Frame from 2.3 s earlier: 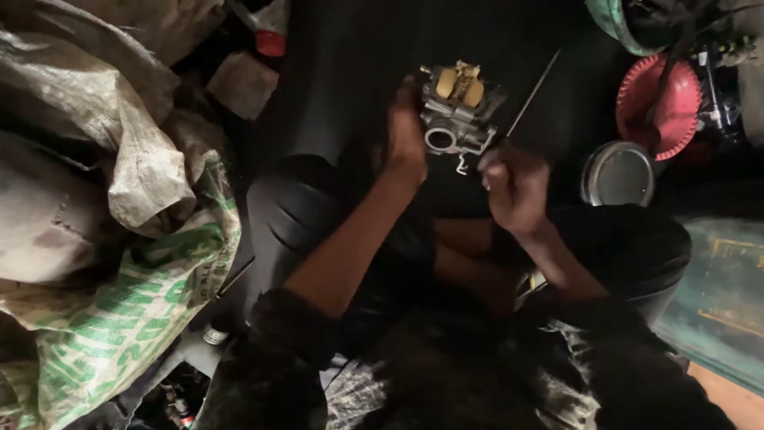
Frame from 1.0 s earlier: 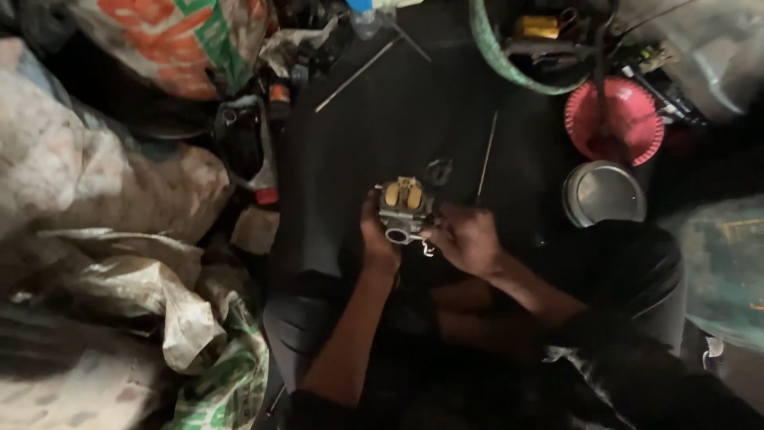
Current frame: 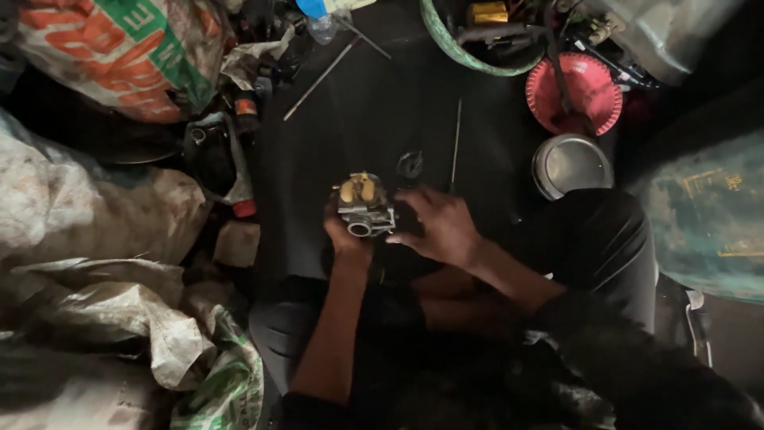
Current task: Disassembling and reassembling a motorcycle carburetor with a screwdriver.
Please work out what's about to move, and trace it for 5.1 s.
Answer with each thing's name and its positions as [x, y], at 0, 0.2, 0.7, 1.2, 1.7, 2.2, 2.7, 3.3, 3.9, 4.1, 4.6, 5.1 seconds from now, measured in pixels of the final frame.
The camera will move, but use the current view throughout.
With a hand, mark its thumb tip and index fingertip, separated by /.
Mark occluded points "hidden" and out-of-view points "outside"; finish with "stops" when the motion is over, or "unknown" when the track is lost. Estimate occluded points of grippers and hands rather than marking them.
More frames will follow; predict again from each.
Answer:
metal carburetor body with yellow floats: [364, 205] [367, 208] [372, 210] [377, 211] [383, 207] [388, 212] [388, 211] [390, 211] [403, 198] stops
left hand: [332, 198]/[353, 181] [338, 197]/[361, 183] [342, 199]/[362, 187] [344, 198]/[365, 184] [348, 197]/[368, 184] [349, 201]/[374, 191] [350, 200]/[367, 199] [351, 199]/[373, 195] [388, 220]/[388, 185] [400, 223]/[393, 184] [393, 219]/[390, 179] [392, 215]/[389, 175]
right hand: [388, 241]/[399, 197] [396, 236]/[387, 198] [388, 227]/[407, 213] [393, 242]/[406, 209] [396, 248]/[409, 202] [395, 235]/[417, 218] [400, 228]/[407, 219] [403, 233]/[418, 220] [420, 215]/[432, 213] [422, 222]/[434, 206] [415, 229]/[434, 219] [411, 227]/[433, 217]

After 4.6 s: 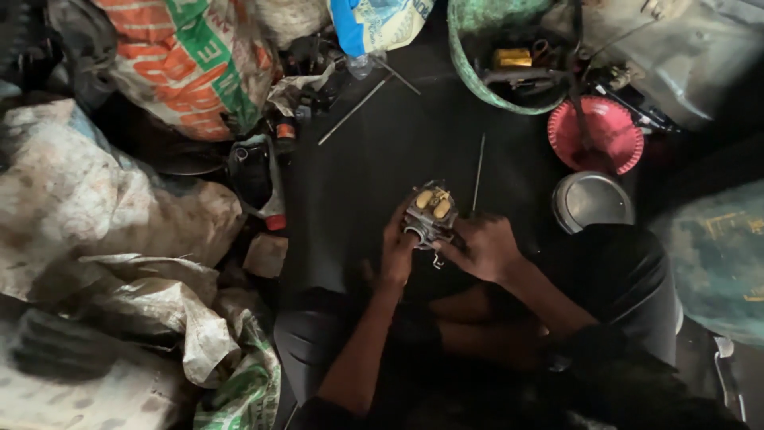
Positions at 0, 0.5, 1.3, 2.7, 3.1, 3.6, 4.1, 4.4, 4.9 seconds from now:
left hand: [415, 234]/[414, 196] [415, 230]/[414, 192] [414, 225]/[408, 189] [414, 227]/[407, 194] [413, 231]/[404, 193] [416, 226]/[408, 192] [429, 235]/[412, 199] [430, 229]/[399, 199] [433, 244]/[389, 187]
right hand: [437, 244]/[456, 236] [433, 241]/[454, 234] [439, 233]/[454, 235] [443, 229]/[449, 227] [450, 221]/[450, 237] [444, 232]/[450, 219] [446, 227]/[459, 227] [443, 231]/[453, 202] [442, 231]/[443, 213]

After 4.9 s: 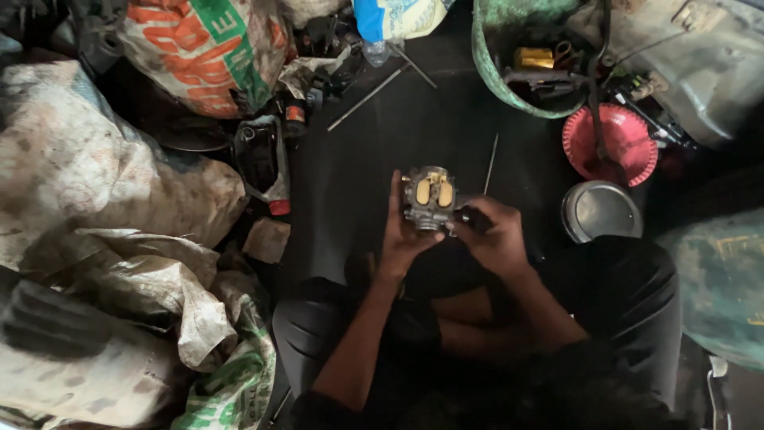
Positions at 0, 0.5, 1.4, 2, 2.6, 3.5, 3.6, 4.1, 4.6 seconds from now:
metal carburetor body with yellow floats: [431, 201] [384, 194] [364, 186] [378, 203] [378, 199] [381, 200] [384, 204] [387, 211] [384, 212]
grey metal float bowl cover: hidden hidden [431, 181] [431, 181] [431, 181] [473, 203] [476, 215] [479, 223] [471, 213]
left hand: [440, 238]/[398, 174] [418, 221]/[361, 172] [402, 208]/[331, 170] [411, 230]/[339, 180] [412, 223]/[341, 175] [419, 217]/[350, 181] [418, 220]/[349, 183] [424, 225]/[350, 189] [420, 227]/[347, 189]
right hand: [450, 224]/[454, 206] [450, 191]/[453, 156] [454, 219]/[450, 209] [450, 225]/[445, 219] [442, 208]/[461, 179] [478, 238]/[493, 173] [478, 251]/[496, 183] [487, 263]/[508, 183] [483, 252]/[504, 191]

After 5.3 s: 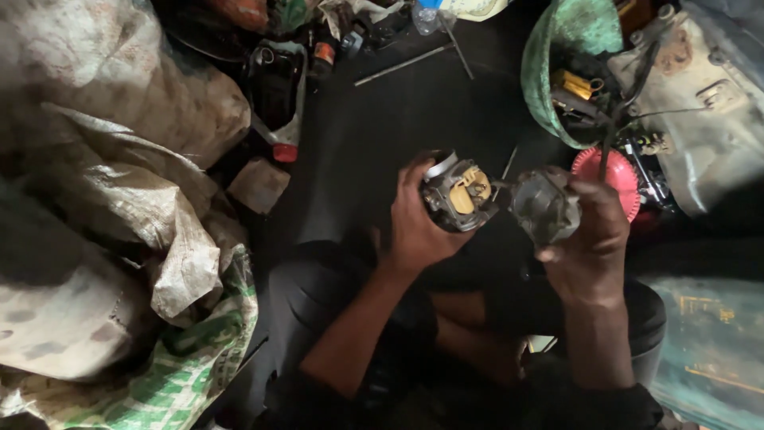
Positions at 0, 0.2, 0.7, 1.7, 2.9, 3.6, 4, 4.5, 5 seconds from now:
metal carburetor body with yellow floats: [460, 193] [460, 193] [455, 194] [450, 195] [418, 166] [434, 168] [431, 167] [439, 174] [443, 178]
grey metal float bowl cover: [544, 207] [540, 205] [497, 196] [469, 190] [418, 152] [438, 155] [433, 154] [442, 162] [446, 166]
left hand: [486, 214]/[431, 158] [485, 214]/[433, 158] [481, 221]/[426, 160] [484, 222]/[434, 161] [456, 189]/[387, 141] [467, 192]/[406, 143] [468, 189]/[404, 142] [473, 203]/[407, 147] [476, 207]/[414, 149]
right hand: [541, 257]/[573, 189] [526, 253]/[562, 186] [481, 236]/[507, 178] [462, 222]/[483, 174] [458, 220]/[454, 205] [436, 216]/[438, 211] [463, 229]/[456, 218] [421, 223]/[408, 215] [418, 234]/[414, 220]

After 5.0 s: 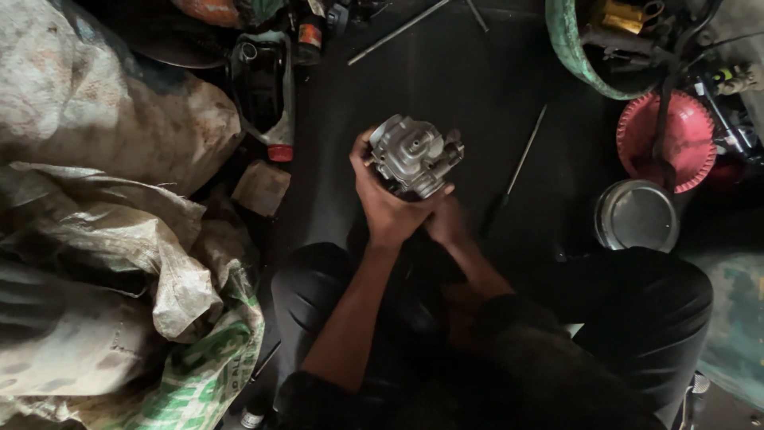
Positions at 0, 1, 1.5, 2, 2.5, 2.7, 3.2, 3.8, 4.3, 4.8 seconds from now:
metal carburetor body with yellow floats: [413, 158] [420, 158] [423, 161] [427, 157] [425, 158] [428, 159] [424, 151] [431, 159] [445, 168] [447, 179]
grey metal float bowl cover: [415, 145] [431, 146] [435, 149] [436, 145] [436, 145] [438, 148] [439, 134] [439, 147] [455, 160] [457, 179]
left hand: [454, 186]/[377, 130] [458, 183]/[386, 128] [463, 181]/[393, 126] [461, 184]/[393, 127] [460, 186]/[392, 129] [458, 181]/[398, 128] [447, 169]/[401, 128] [462, 182]/[399, 128] [475, 204]/[415, 130] [475, 215]/[423, 135]
right hand: [423, 208]/[418, 194] [462, 163]/[488, 168] [456, 161]/[484, 165] [478, 229]/[478, 220] [493, 199]/[496, 195] [443, 178]/[460, 178] [405, 155]/[415, 150] [447, 149]/[445, 147] [488, 228]/[491, 217] [541, 153]/[542, 146]

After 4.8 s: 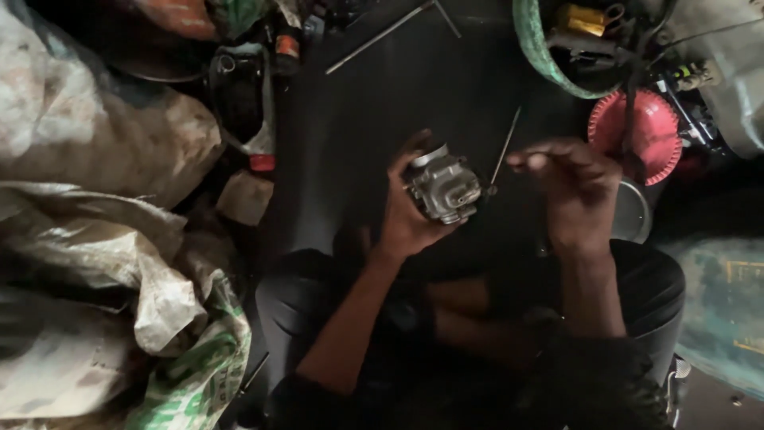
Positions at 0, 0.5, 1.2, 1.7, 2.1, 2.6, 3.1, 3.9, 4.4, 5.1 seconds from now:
metal carburetor body with yellow floats: [443, 188] [446, 191] [448, 191] [446, 190] [446, 189] [447, 184] [445, 182] [446, 181] [456, 189] [460, 189]
grey metal float bowl cover: [452, 188] [456, 192] [458, 193] [456, 191] [456, 192] [454, 183] [452, 183] [460, 176] [470, 182] [474, 182]
long screwdriver with black handle: [503, 153] [503, 153] [503, 153] [503, 153] [503, 153] [503, 153] [531, 133] [651, 243] [509, 256] [504, 262]
left hand: [472, 222]/[417, 146] [476, 224]/[426, 150] [477, 227]/[429, 150] [474, 227]/[428, 153] [473, 227]/[425, 150] [479, 219]/[426, 143] [475, 217]/[422, 145] [469, 214]/[423, 149] [478, 220]/[430, 152] [480, 223]/[434, 151]
right hand: [532, 160]/[533, 154] [473, 161]/[481, 151] [477, 163]/[482, 143] [481, 164]/[482, 146] [476, 166]/[490, 147] [526, 149]/[526, 147] [497, 192]/[493, 179] [727, 162]/[718, 172] [692, 167]/[683, 175] [684, 167]/[674, 180]

